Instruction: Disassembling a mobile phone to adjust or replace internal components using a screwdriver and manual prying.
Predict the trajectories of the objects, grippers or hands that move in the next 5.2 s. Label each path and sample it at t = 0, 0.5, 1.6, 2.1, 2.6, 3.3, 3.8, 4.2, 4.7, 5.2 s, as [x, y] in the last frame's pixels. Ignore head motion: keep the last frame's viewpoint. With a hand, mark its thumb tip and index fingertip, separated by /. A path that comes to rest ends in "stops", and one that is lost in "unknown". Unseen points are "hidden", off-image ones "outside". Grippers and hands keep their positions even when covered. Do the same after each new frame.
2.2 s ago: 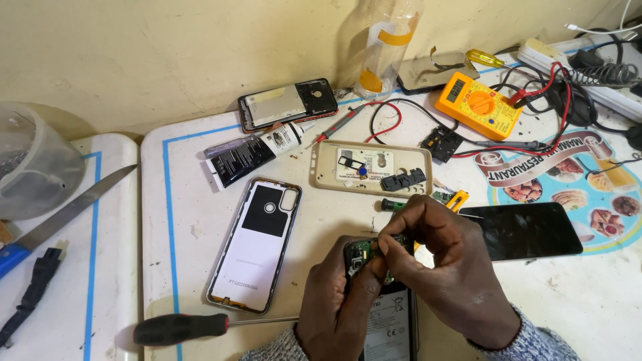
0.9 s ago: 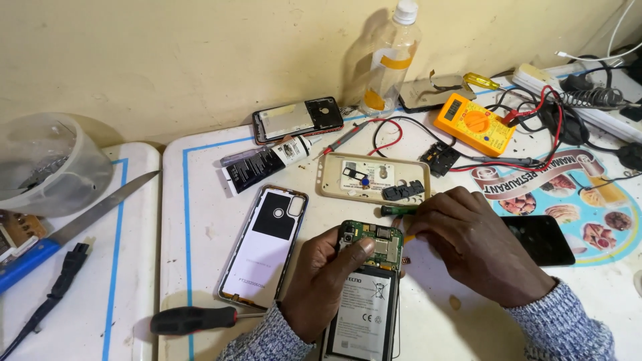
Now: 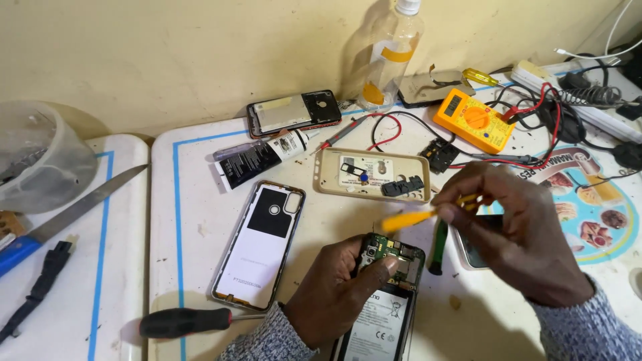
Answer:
opened Tecno phone with exposed battery: [381, 303] [380, 306] [374, 296] [355, 279] [356, 279] [356, 281] [360, 282] [367, 284] stops
black plastic motherboard cover: [439, 153] [439, 153] [439, 153] [439, 153] [440, 153] [470, 148] [455, 184] [407, 217] [385, 226] [375, 235]
yellow plastic pry tool: [429, 214] [432, 200] [448, 210] [419, 217] [432, 215] stops
left hand: [397, 258]/[408, 256] [392, 258]/[400, 264] [377, 241]/[385, 251] [340, 219]/[344, 237] [347, 221]/[349, 234] [354, 221]/[355, 234] [359, 229]/[357, 229] [368, 232]/[372, 221] [345, 218]/[351, 248] [343, 218]/[362, 247]
right hand: [437, 210]/[437, 210] [436, 197]/[435, 196] [388, 251]/[379, 225] [413, 219]/[408, 213] [451, 176]/[449, 157] [499, 145]/[499, 147] [458, 203]/[451, 154] [421, 224]/[415, 198] [414, 225]/[410, 210] [404, 228]/[400, 217]

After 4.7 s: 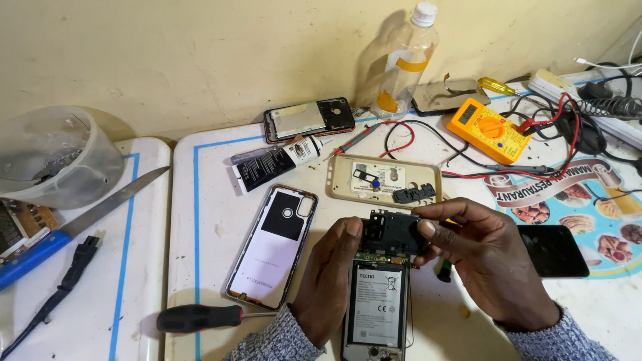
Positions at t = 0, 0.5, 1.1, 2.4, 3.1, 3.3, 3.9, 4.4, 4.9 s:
opened Tecno phone with exposed battery: [379, 289] [377, 292] [379, 291] [354, 254] [350, 249] [350, 251] [362, 273] [363, 276] [356, 270]
black plastic motherboard cover: [395, 232] [385, 241] [457, 217] [449, 270] [446, 283] [444, 282] [429, 292] [423, 291] [425, 297]
left hand: [357, 223]/[361, 252] [354, 223]/[372, 252] [369, 246]/[385, 231] [318, 221]/[319, 213] [317, 220]/[313, 206] [317, 220]/[317, 220] [342, 232]/[332, 204] [345, 231]/[349, 214] [333, 230]/[319, 209]
right hand: [424, 232]/[420, 217] [415, 235]/[410, 224] [477, 196]/[465, 192] [410, 277]/[410, 270] [405, 279]/[402, 274] [405, 275]/[408, 280] [400, 253]/[402, 263] [393, 253]/[400, 260] [385, 278]/[385, 275]

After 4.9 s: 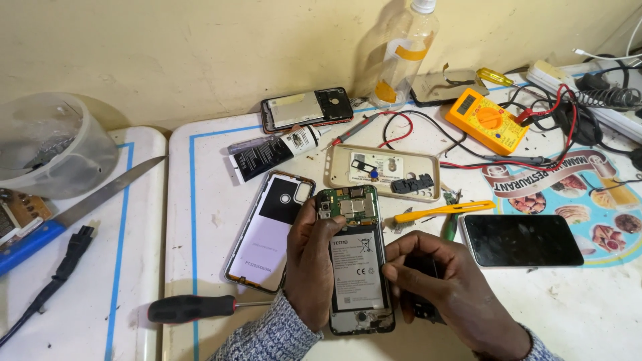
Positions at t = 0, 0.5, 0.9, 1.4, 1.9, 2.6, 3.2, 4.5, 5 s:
opened Tecno phone with exposed battery: [355, 260] [351, 257] [349, 255] [346, 253] [351, 257] [358, 266] [378, 263] [370, 258] [374, 252]
black plastic motherboard cover: [424, 286] [427, 294] [425, 296] [472, 282] [462, 262] [422, 208] [442, 228] hidden [430, 206]
left hand: [332, 220]/[318, 200] [330, 215]/[334, 210] [331, 213]/[339, 210] [322, 204]/[351, 209] [328, 203]/[354, 207] [345, 208]/[366, 218] [362, 233]/[357, 212] [357, 226]/[373, 229] [360, 216]/[371, 196]
right hand: [384, 268]/[384, 265] [383, 292]/[383, 278] [381, 304]/[382, 278] [466, 250]/[429, 241] [429, 252]/[417, 238] [380, 207]/[384, 198] [394, 222]/[393, 212] [381, 233]/[377, 223] [389, 202]/[390, 184]

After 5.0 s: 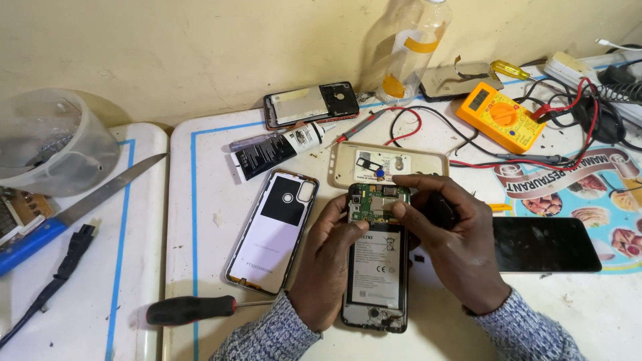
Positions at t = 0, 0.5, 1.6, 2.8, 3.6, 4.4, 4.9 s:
black plastic motherboard cover: [438, 210] [436, 202] [440, 206] [444, 206] [416, 242] hidden hidden
left hand: [364, 220]/[376, 198] [373, 209]/[381, 194] [370, 212]/[376, 195] [370, 213]/[377, 193] [349, 213]/[347, 217] [361, 239]/[347, 228] [360, 240]/[349, 226]
right hand: [395, 205]/[397, 186] [392, 195]/[397, 174] [397, 201]/[402, 177] [399, 197]/[407, 175] [380, 228]/[377, 215] [381, 241]/[380, 234] [383, 236]/[378, 228]

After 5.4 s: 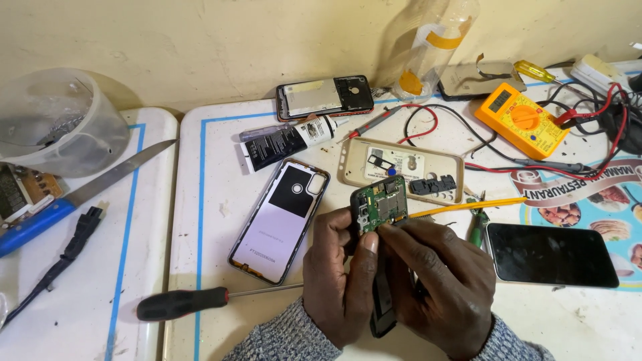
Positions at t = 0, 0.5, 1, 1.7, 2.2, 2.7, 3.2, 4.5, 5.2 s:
opened Tecno phone with exposed battery: [381, 255] [369, 231] [380, 242] [381, 267] [389, 272] [394, 276] stops
black plastic motherboard cover: hidden [468, 236] [449, 200] [450, 193] [458, 193] [511, 172] [484, 184] [462, 196] [453, 200]
left hand: [369, 238]/[362, 220] [351, 204]/[347, 194] [372, 203]/[363, 197] [375, 209]/[374, 197] [374, 205]/[397, 205] [374, 205]/[423, 209] [392, 219]/[408, 206] stops
right hand: [390, 238]/[385, 228] [411, 221]/[424, 174] [453, 214]/[457, 170] [455, 231]/[455, 157] [469, 234]/[474, 162] [501, 190]/[537, 195] [477, 210]/[499, 160] [483, 212]/[496, 220] [475, 213]/[484, 222]

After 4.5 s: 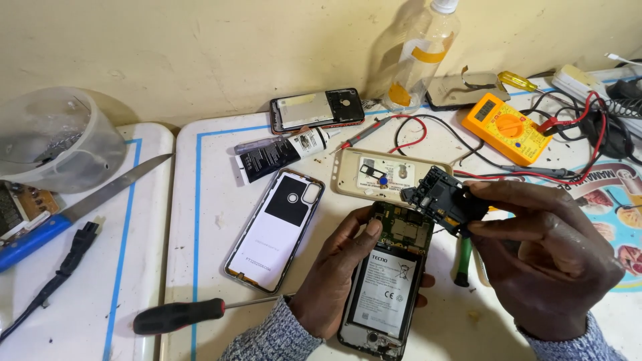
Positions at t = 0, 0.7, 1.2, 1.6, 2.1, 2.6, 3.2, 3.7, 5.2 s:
black plastic motherboard cover: [446, 202] [438, 206] [436, 207] [478, 186] [462, 183] [444, 196] [414, 219] [410, 221] [405, 241]
left hand: [380, 225]/[394, 217] [380, 224]/[396, 216] [379, 224]/[392, 218] [379, 223]/[400, 211] [378, 224]/[396, 211] [377, 222]/[397, 210] [374, 218]/[403, 213] [363, 211]/[410, 214] [387, 233]/[394, 249]
right hand: [466, 216]/[478, 224] [459, 217]/[467, 226] [455, 221]/[463, 230] [494, 200]/[536, 169] [473, 219]/[490, 164] [456, 233]/[475, 182] [426, 253]/[445, 199] [423, 254]/[441, 201] [427, 236]/[426, 220]

